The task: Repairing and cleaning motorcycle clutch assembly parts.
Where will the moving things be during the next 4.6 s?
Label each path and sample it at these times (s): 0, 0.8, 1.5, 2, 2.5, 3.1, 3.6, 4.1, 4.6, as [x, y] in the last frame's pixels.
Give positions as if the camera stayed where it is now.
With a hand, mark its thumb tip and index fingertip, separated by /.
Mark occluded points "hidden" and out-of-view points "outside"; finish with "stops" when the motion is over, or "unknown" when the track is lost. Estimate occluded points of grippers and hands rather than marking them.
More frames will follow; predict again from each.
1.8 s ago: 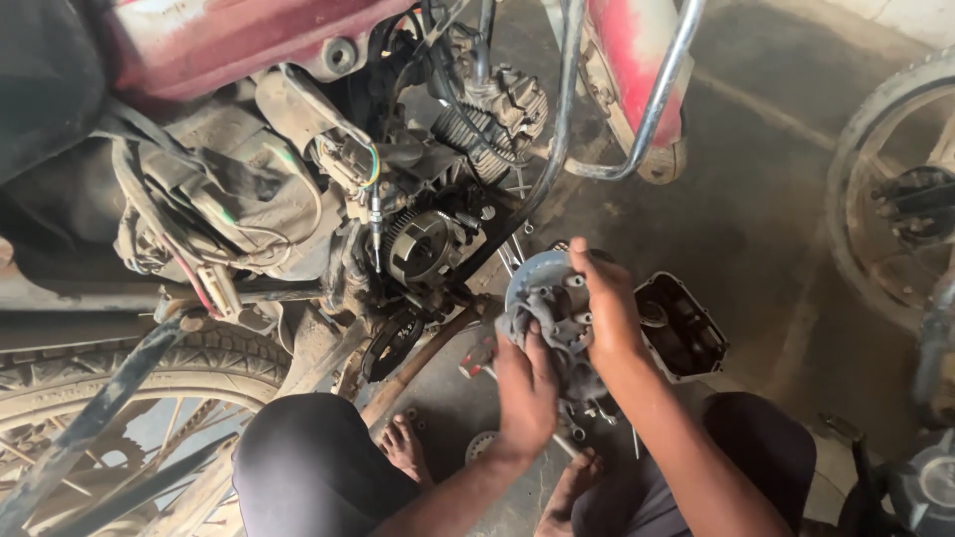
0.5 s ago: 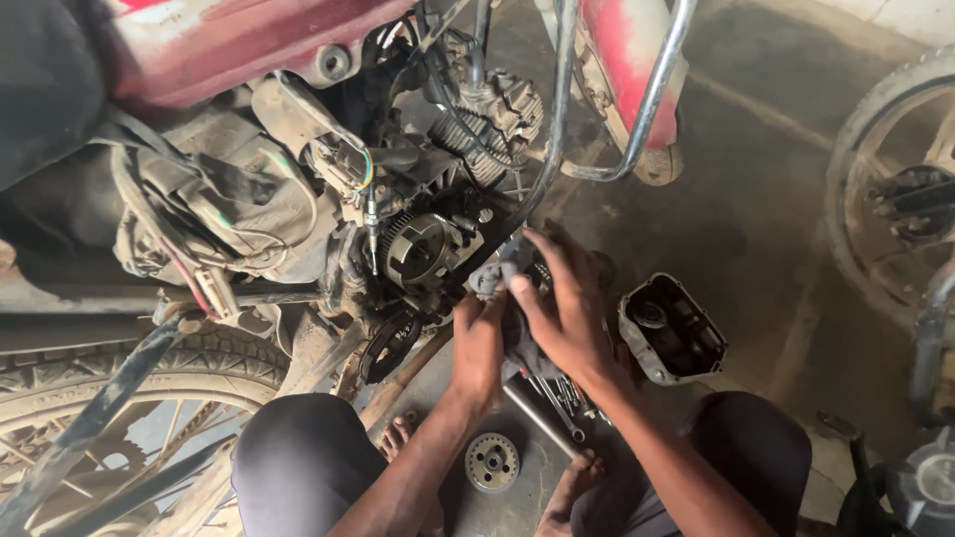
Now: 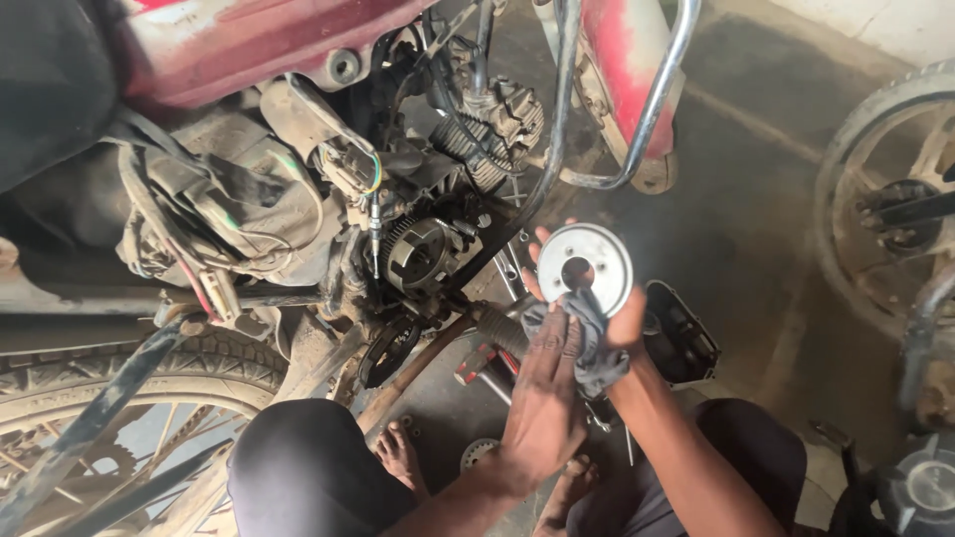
grey cleaning rag: [588, 346] [575, 317] [470, 265] [549, 301] [584, 319] [574, 339] [567, 352] [497, 304] [477, 292]
silver clutch pressure plate: [583, 272] [574, 291] [566, 318] [562, 343] [538, 348] [510, 353] [567, 290] hidden hidden
left hand: [562, 391]/[571, 317] [563, 326]/[542, 237] [466, 259]/[479, 251] [535, 307]/[531, 279] [571, 315]/[525, 260] [506, 310]/[531, 310] [526, 320]/[556, 319] [454, 261]/[502, 252] [430, 245]/[489, 226]
right hand: [620, 252]/[566, 225] [584, 295]/[549, 284] [604, 293]/[545, 275] [582, 309]/[552, 301] [575, 310]/[540, 301] [532, 338]/[513, 306] [579, 268]/[574, 239] [542, 298]/[548, 244] [525, 340]/[522, 284]

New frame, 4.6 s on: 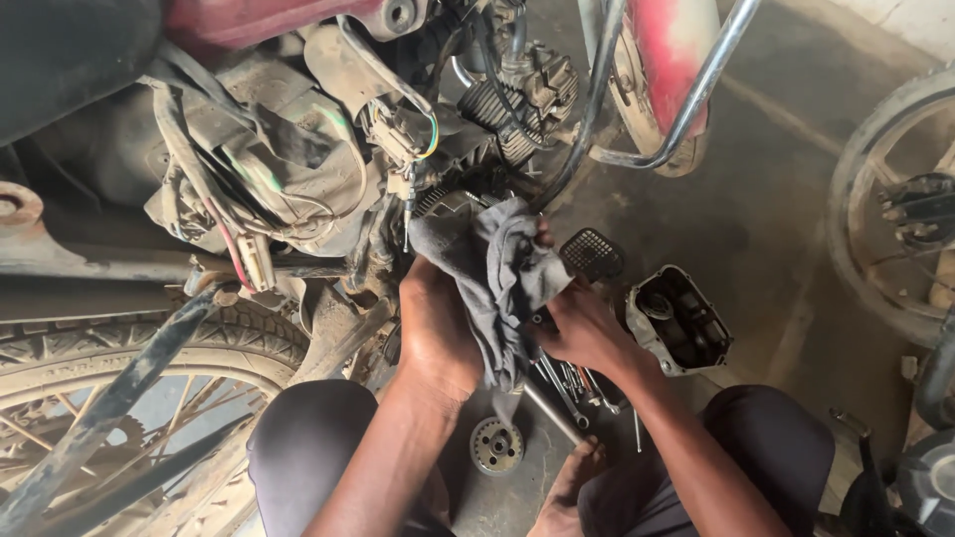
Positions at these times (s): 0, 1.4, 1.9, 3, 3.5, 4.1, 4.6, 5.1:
grey cleaning rag: [495, 280] [485, 279] [543, 314] [439, 307] [491, 335] [506, 345] [464, 356] [502, 363]
toothed clutch hub: hidden hidden hidden [615, 334] [547, 279] [632, 352] [545, 307] [589, 321]
left hand: [446, 227]/[512, 210] [436, 230]/[501, 204] [480, 255]/[550, 255] [347, 242]/[466, 188] [470, 310]/[491, 270] [507, 311]/[519, 319] [449, 285]/[476, 297] [488, 336]/[503, 279]
right hand: [531, 330]/[530, 271] [677, 222]/[667, 213] [505, 424]/[512, 383] [591, 430]/[595, 275] [525, 368]/[600, 219] [570, 394]/[742, 292] [548, 412]/[658, 256] [598, 365]/[641, 243]

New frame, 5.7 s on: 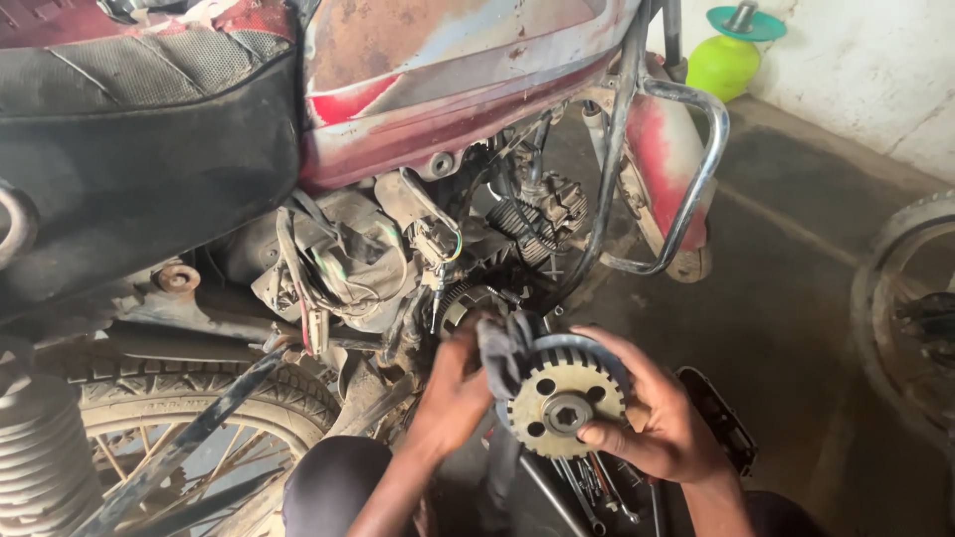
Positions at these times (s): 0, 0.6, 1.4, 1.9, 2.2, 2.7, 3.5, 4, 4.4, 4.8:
grey cleaning rag: [504, 365] [507, 363] [490, 402] [487, 381] [479, 389] [502, 378] [477, 395] [491, 401] [486, 416] [488, 383]
toothed clutch hub: [567, 400] [574, 337] [550, 417] [555, 356] [540, 375] [562, 346] [537, 365] [556, 402] [539, 368] [553, 391]
left hand: [509, 360]/[501, 329] [510, 359]/[520, 342] [502, 363]/[521, 381] [489, 344]/[515, 352] [486, 341]/[510, 350] [491, 353]/[510, 354] [488, 342]/[511, 351] [505, 357]/[522, 367] [489, 341]/[513, 351] [502, 354]/[522, 359]
right hand: [583, 435]/[578, 338] [532, 391]/[629, 298] [544, 484]/[552, 351] [513, 422]/[598, 304] [527, 449]/[580, 319] [520, 390]/[634, 298] [527, 450]/[590, 302] [550, 457]/[579, 325] [542, 454]/[574, 298] [554, 448]/[581, 320]

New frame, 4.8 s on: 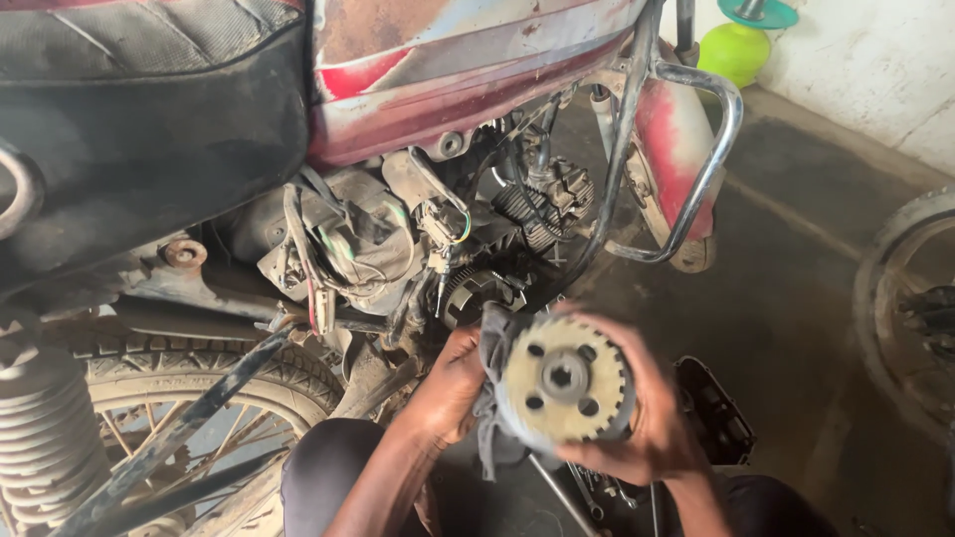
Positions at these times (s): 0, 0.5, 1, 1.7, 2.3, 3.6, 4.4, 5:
grey cleaning rag: [495, 373] [495, 391] [515, 389] [554, 361] [562, 362] [545, 356] stops
toothed clutch hub: [564, 380] [563, 362] [601, 375] [617, 357] [611, 353] [586, 359] [588, 362] [598, 355]
left hand: [510, 343]/[530, 349] [506, 328]/[532, 334] [527, 346]/[547, 357] [577, 383]/[544, 318] [562, 358]/[551, 311] [550, 354]/[547, 326] [571, 376]/[549, 333] [567, 368]/[542, 313]
right hand: [566, 438]/[593, 309] [567, 461]/[609, 290] [686, 428]/[605, 325] [700, 368]/[615, 306] [687, 346]/[605, 299] [653, 328]/[570, 298] [650, 340]/[567, 305] [674, 340]/[593, 292]

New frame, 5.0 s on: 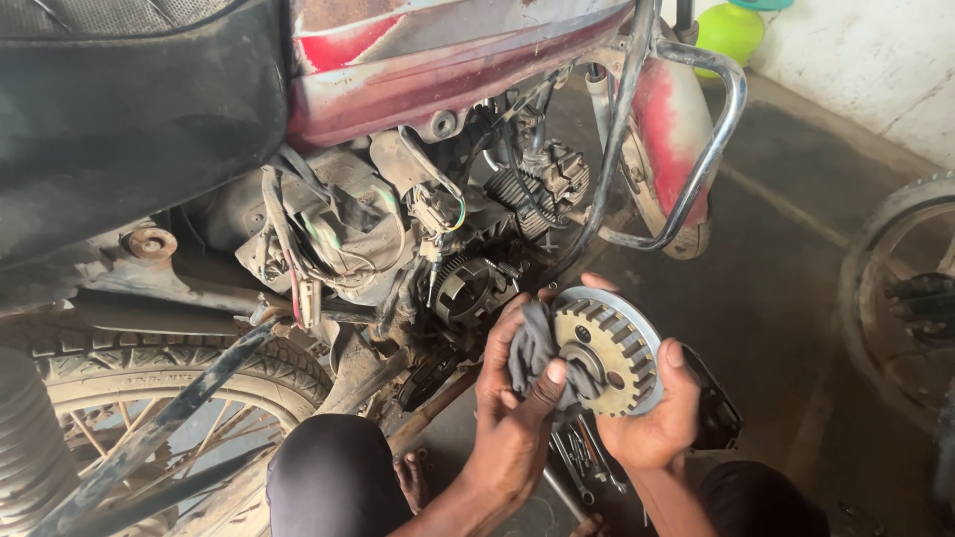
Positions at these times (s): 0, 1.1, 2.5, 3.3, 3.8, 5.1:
grey cleaning rag: [540, 355] [533, 350] [534, 338] [525, 343] [525, 343] [527, 400]
toothed clutch hub: [598, 354] [593, 366] [579, 362] [568, 363] [566, 356] [631, 342]
left hand: [566, 368]/[539, 308] [572, 391]/[533, 296] [546, 371]/[532, 306] [532, 360]/[528, 309] [524, 347]/[528, 311] [584, 449]/[593, 370]
right hand: [681, 339]/[593, 286] [664, 366]/[578, 304] [634, 373]/[577, 298] [616, 378]/[564, 305] [614, 362]/[562, 297] [713, 333]/[625, 267]

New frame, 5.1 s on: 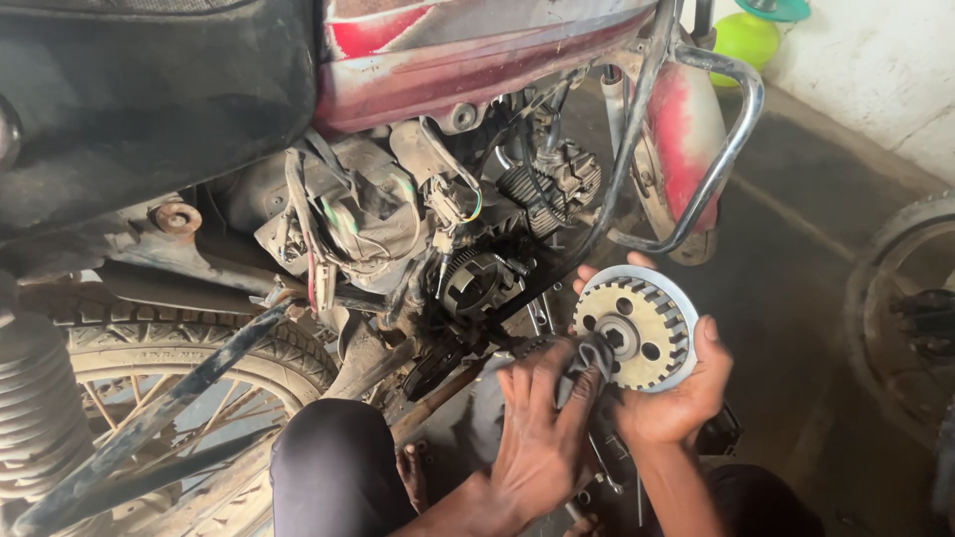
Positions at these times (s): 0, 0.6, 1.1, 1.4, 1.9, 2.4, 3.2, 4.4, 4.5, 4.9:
grey cleaning rag: [530, 385] [497, 371] [568, 353] [570, 362] [565, 402] [553, 334] [552, 350] [579, 366] [579, 365] [590, 380]
left hand: [584, 435]/[594, 356] [578, 409]/[591, 336] [578, 394]/[585, 346] [577, 390]/[588, 358] [561, 371]/[577, 360] [552, 348]/[562, 314] [569, 402]/[605, 342] [576, 412]/[597, 347] [576, 411]/[596, 348] [575, 394]/[598, 353]
right hand: [711, 320]/[629, 259] [708, 312]/[630, 252] [681, 324]/[622, 259] [679, 331]/[620, 263] [661, 358]/[634, 272] [712, 317]/[631, 252] [706, 316]/[622, 254] [703, 320]/[632, 252] [705, 321]/[631, 252] [693, 336]/[636, 255]

